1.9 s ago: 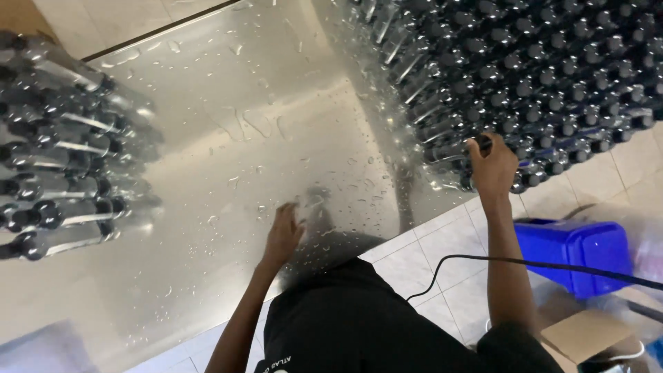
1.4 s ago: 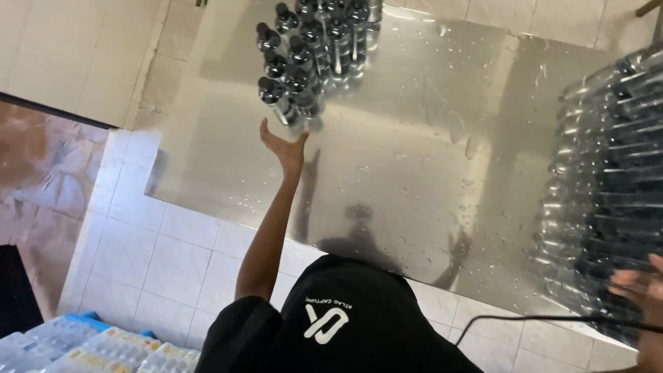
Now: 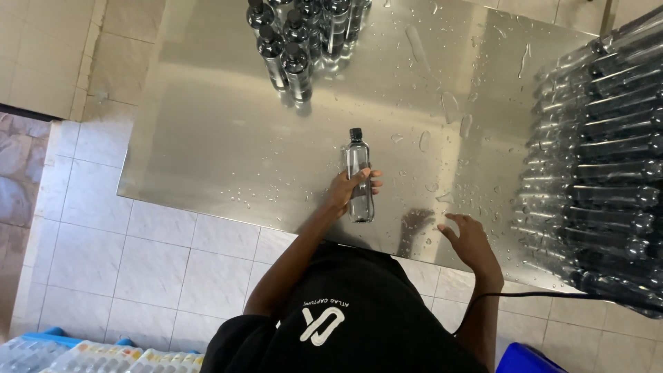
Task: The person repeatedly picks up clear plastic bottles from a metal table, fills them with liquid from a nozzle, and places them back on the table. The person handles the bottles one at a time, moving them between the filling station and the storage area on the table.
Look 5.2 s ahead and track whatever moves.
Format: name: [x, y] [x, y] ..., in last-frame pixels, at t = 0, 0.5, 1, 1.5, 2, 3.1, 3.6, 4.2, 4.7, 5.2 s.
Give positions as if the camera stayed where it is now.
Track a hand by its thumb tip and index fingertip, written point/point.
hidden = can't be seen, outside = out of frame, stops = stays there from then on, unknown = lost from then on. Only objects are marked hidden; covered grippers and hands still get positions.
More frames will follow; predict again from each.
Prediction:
clear bottle with black cap: [358, 176] [392, 196] [405, 194] [410, 209] [429, 224] [599, 263] [618, 264] hidden hidden hidden
clear bottle with black cap: [297, 73] [297, 73] [297, 73] [297, 73] [297, 73] [297, 73] [297, 73] [297, 73] [297, 61] [334, 118]
left hand: [370, 168]/[373, 166] [394, 221]/[403, 198] [403, 217]/[408, 188] [423, 230]/[417, 205] [441, 254]/[435, 243] [460, 221]/[469, 194] [353, 165]/[346, 146] [298, 108]/[249, 83] [320, 76]/[280, 68] [343, 122]/[336, 113]
right hand: [439, 221]/[444, 213] [435, 182]/[428, 158] [448, 181]/[461, 210] [454, 195]/[458, 212] [473, 220]/[474, 222] [615, 271]/[622, 279] [647, 274]/outside [453, 234]/[462, 225] [453, 236]/[459, 230] [449, 241]/[454, 234]

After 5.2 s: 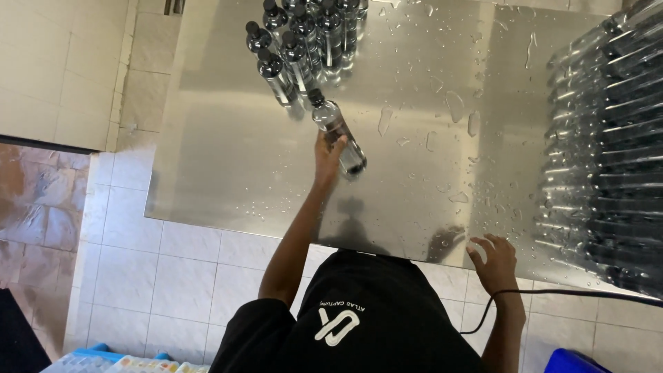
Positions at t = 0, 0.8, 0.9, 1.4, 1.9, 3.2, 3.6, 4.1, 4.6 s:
clear bottle with black cap: [337, 133] [391, 171] [394, 172] [410, 197] [395, 210] [380, 227] [387, 221] [380, 252] [424, 198]
left hand: [347, 136]/[340, 127] [401, 175]/[400, 168] [403, 178]/[402, 168] [415, 227]/[417, 189] [397, 226]/[400, 190] [390, 245]/[394, 219] [394, 238]/[394, 209] [377, 260]/[400, 254] [423, 193]/[436, 189]
right hand: [467, 247]/[472, 239] [458, 239]/[461, 232] [456, 231]/[458, 220] [449, 191]/[447, 162] [429, 189]/[453, 214] [422, 207]/[434, 203] [425, 192]/[437, 202] [424, 215]/[427, 213] [462, 194]/[457, 215]

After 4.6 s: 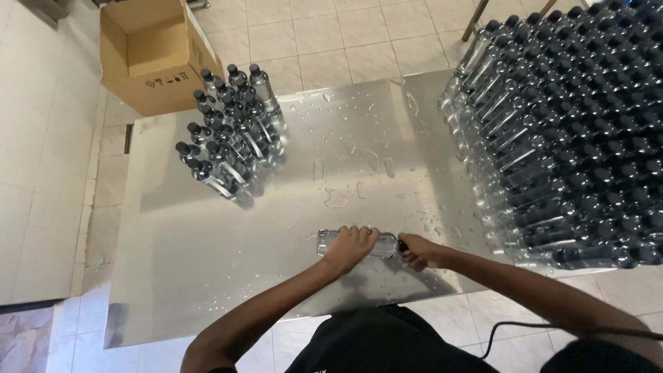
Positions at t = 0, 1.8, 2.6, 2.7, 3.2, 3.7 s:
clear bottle with black cap: [212, 179] [212, 179] [277, 231] [297, 237] [317, 239] [330, 241]
left hand: [362, 241]/[369, 234] [232, 192]/[204, 192] [273, 219]/[285, 217] [292, 227]/[307, 226] [319, 229]/[333, 232] [341, 255]/[341, 233]
right hand: [397, 232]/[400, 252] [557, 261]/[563, 235] [402, 261]/[407, 253] [396, 261]/[401, 253] [401, 275]/[406, 267] [369, 229]/[372, 214]

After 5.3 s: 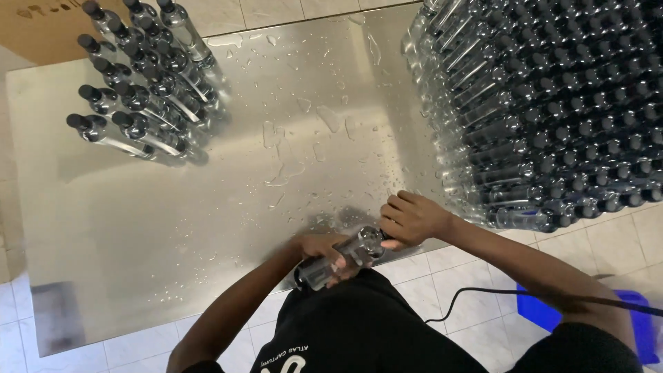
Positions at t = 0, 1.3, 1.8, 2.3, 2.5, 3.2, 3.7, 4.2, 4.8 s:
clear bottle with black cap: [151, 134] [151, 134] [151, 134] [151, 134] [149, 130] [261, 207] [279, 223] [288, 234] [316, 234]
left hand: [354, 276]/[361, 272] [314, 183]/[302, 168] [308, 216]/[297, 205] [188, 164]/[153, 171] [179, 130]/[129, 137] [263, 196]/[274, 194] [288, 214]/[296, 210] [303, 238]/[311, 235] [324, 257]/[317, 227]

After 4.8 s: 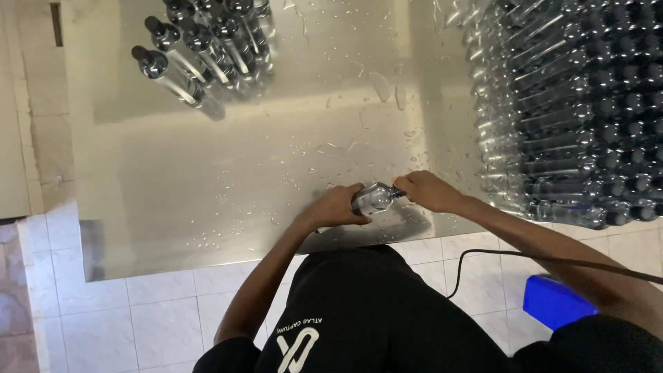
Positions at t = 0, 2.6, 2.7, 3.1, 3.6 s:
clear bottle with black cap: [168, 77] [168, 77] [168, 77] [163, 75] [270, 162]
left hand: [375, 224]/[366, 195] [273, 153]/[245, 147] [232, 128]/[196, 129] [189, 78]/[153, 68] [273, 156]/[283, 150]

